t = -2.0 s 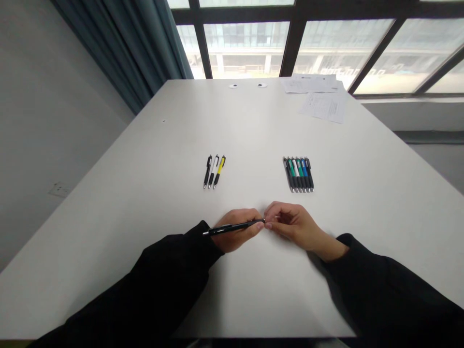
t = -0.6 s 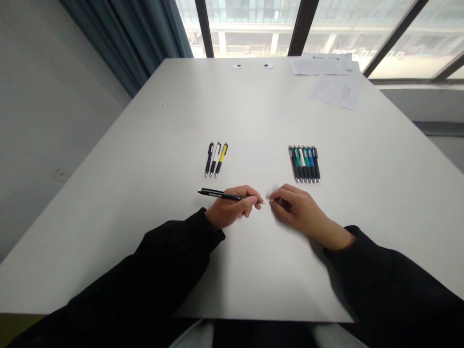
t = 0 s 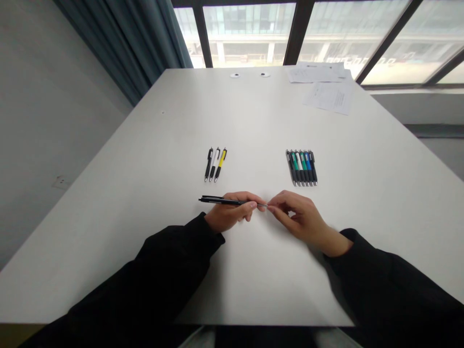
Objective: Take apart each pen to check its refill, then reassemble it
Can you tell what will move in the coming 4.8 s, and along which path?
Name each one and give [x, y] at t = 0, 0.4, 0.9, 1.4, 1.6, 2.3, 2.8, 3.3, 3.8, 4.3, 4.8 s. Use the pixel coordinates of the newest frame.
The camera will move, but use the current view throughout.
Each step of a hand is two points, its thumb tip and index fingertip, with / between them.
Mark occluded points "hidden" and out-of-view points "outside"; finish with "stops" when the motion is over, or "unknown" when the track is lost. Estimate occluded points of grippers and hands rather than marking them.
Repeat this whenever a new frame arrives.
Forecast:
black pen: [228, 201] [216, 193] [216, 193] [217, 193] [216, 194] [220, 196] [213, 189] [214, 190] [215, 190] [242, 201] [261, 202]
small pen spring: [268, 206] [280, 207] [271, 206] [271, 206] [270, 206] [269, 206] [269, 206] [269, 206] [269, 206] hidden hidden
left hand: [257, 204]/[263, 205] [246, 194]/[246, 197] [245, 194]/[246, 197] [246, 194]/[247, 198] [246, 194]/[247, 197] [252, 201]/[257, 200] [232, 184]/[239, 185] [235, 187]/[241, 188] [236, 187]/[241, 189] [258, 210]/[260, 209] [253, 211]/[251, 200]
right hand: [271, 210]/[269, 211] [282, 209]/[284, 212] [278, 209]/[278, 210] [277, 209]/[277, 210] [278, 209]/[278, 209] [280, 208]/[278, 207] [282, 213]/[283, 214] [284, 212]/[286, 214] [287, 212]/[286, 213] [274, 232]/[276, 212] [290, 214]/[289, 209]

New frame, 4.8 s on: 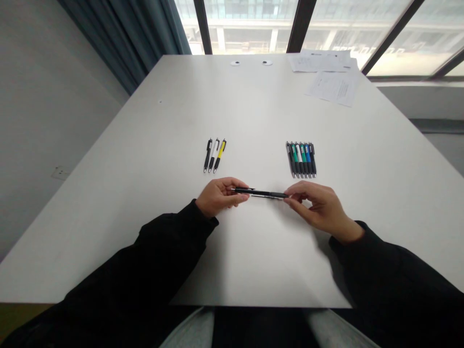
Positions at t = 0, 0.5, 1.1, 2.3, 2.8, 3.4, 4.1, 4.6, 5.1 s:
black pen: [260, 192] [263, 200] [261, 198] [263, 196] [264, 196] [269, 201] [265, 208] [266, 213] [266, 215]
thin pen refill: [265, 197] [265, 197] [265, 197] [265, 197] [265, 197] [265, 197] [264, 194] [281, 183] [298, 189]
left hand: [251, 200]/[250, 190] [250, 204]/[253, 198] [247, 199]/[251, 194] [245, 197]/[248, 192] [246, 198]/[249, 190] [252, 210]/[253, 205] [270, 218]/[271, 214] [267, 225]/[272, 220] [267, 226]/[273, 222]
right hand: [288, 204]/[287, 198] [289, 205]/[288, 204] [285, 206]/[285, 204] [288, 201]/[287, 200] [287, 202]/[286, 198] [293, 198]/[296, 201] [280, 199]/[277, 196] [292, 192]/[293, 197] [312, 187]/[311, 185]

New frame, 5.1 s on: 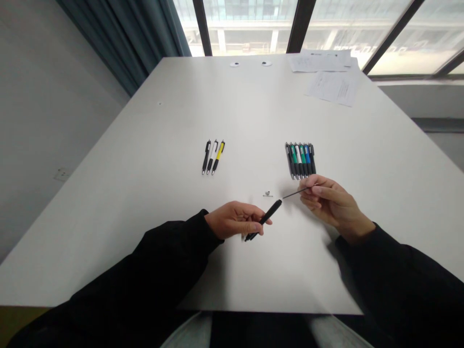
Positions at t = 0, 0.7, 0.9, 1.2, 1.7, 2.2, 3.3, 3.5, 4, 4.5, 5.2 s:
small pen spring: [268, 196] [268, 196] [268, 196] [268, 196] [268, 196] [268, 196] [268, 196] [268, 195] [278, 198] [292, 201] [292, 202]
right hand: [311, 190]/[310, 187] [311, 182]/[309, 187] [310, 182]/[310, 187] [312, 181]/[311, 185] [299, 196]/[296, 194] [290, 207]/[283, 193] [274, 200]/[271, 196] [273, 199]/[271, 199] [281, 197]/[285, 201] [298, 193]/[300, 201] [296, 191]/[299, 200]

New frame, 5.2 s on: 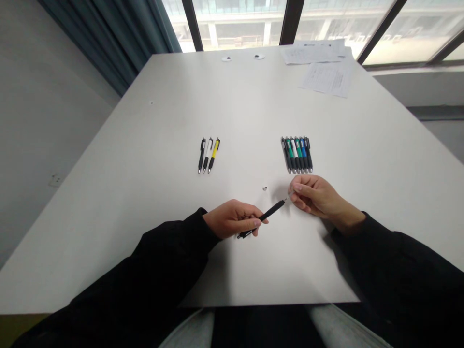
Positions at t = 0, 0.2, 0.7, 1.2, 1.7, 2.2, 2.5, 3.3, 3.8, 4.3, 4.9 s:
black pen: [262, 217] [262, 218] [262, 216] [263, 214] [262, 215] [260, 215] [261, 215] [246, 198] [237, 196] [238, 199] [239, 201]
silver pen tip cone: [265, 189] [265, 189] [265, 189] [265, 189] [268, 187] [283, 188] [282, 190] [274, 194] [266, 197] [268, 196] [269, 200]
left hand: [263, 225]/[267, 226] [263, 225]/[267, 226] [263, 223]/[267, 223] [265, 220]/[269, 221] [263, 220]/[268, 221] [263, 219]/[267, 221] [262, 219]/[267, 221] [247, 200]/[256, 198] [251, 189]/[255, 204] [252, 193]/[258, 216] [254, 196]/[259, 216]
right hand: [292, 186]/[296, 194] [292, 187]/[295, 194] [289, 188]/[292, 194] [285, 187]/[276, 186] [268, 189]/[267, 185] [286, 191]/[285, 177] [284, 193]/[283, 179] [276, 199]/[275, 186] [267, 203]/[269, 196] [268, 201]/[271, 197] [268, 203]/[270, 207]

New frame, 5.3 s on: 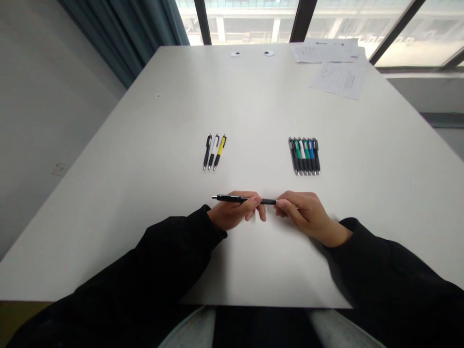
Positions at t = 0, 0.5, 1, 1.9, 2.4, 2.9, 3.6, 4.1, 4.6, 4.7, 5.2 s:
black pen: [245, 200] [245, 200] [244, 200] [264, 213] [262, 204] [263, 209] [269, 167] [288, 153] stops
silver pen tip cone: [276, 202] [275, 203] [269, 217] [257, 247] [254, 236] [256, 240] hidden hidden hidden hidden [290, 173]
left hand: [261, 196]/[264, 218] [262, 196]/[263, 218] [262, 198]/[262, 221] [272, 214]/[269, 219] [269, 205]/[267, 214] [271, 207]/[267, 216] [268, 164]/[265, 177] [269, 167]/[267, 180] [267, 171]/[260, 181] [252, 170]/[248, 172] [223, 161]/[216, 160]
right hand: [278, 205]/[277, 211] [276, 206]/[276, 208] [271, 204]/[281, 219] [272, 202]/[268, 191] [271, 202]/[269, 188] [269, 203]/[269, 177] [275, 186]/[279, 193] [290, 172]/[294, 180] [289, 172]/[294, 183] [288, 172]/[294, 184] [280, 180]/[294, 192]

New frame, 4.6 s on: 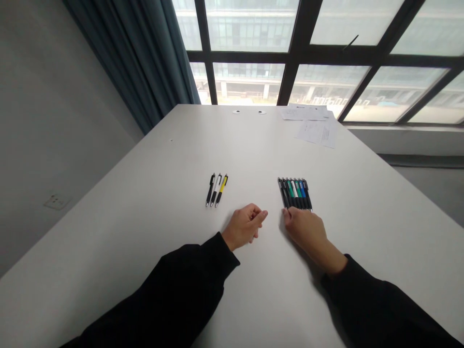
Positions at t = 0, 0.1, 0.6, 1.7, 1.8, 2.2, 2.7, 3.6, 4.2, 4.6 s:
yellow pen with black grip: [221, 190] [221, 190] [221, 190] [260, 216] stops
left hand: [265, 210]/[260, 218] [251, 208]/[248, 209] [225, 199]/[218, 197] [240, 221]/[237, 216] [239, 218]/[237, 215] [237, 215]/[236, 210] [236, 211]/[236, 209] [236, 211]/[235, 213] [236, 211]/[235, 218] [235, 210]/[234, 221]
right hand: [286, 210]/[291, 221] [285, 210]/[291, 222] [277, 218]/[291, 230] [282, 214]/[281, 212] [283, 214]/[281, 211] [282, 215]/[281, 210] [281, 215]/[281, 213] [281, 214]/[282, 215] [282, 212]/[284, 222] [282, 212]/[286, 227]

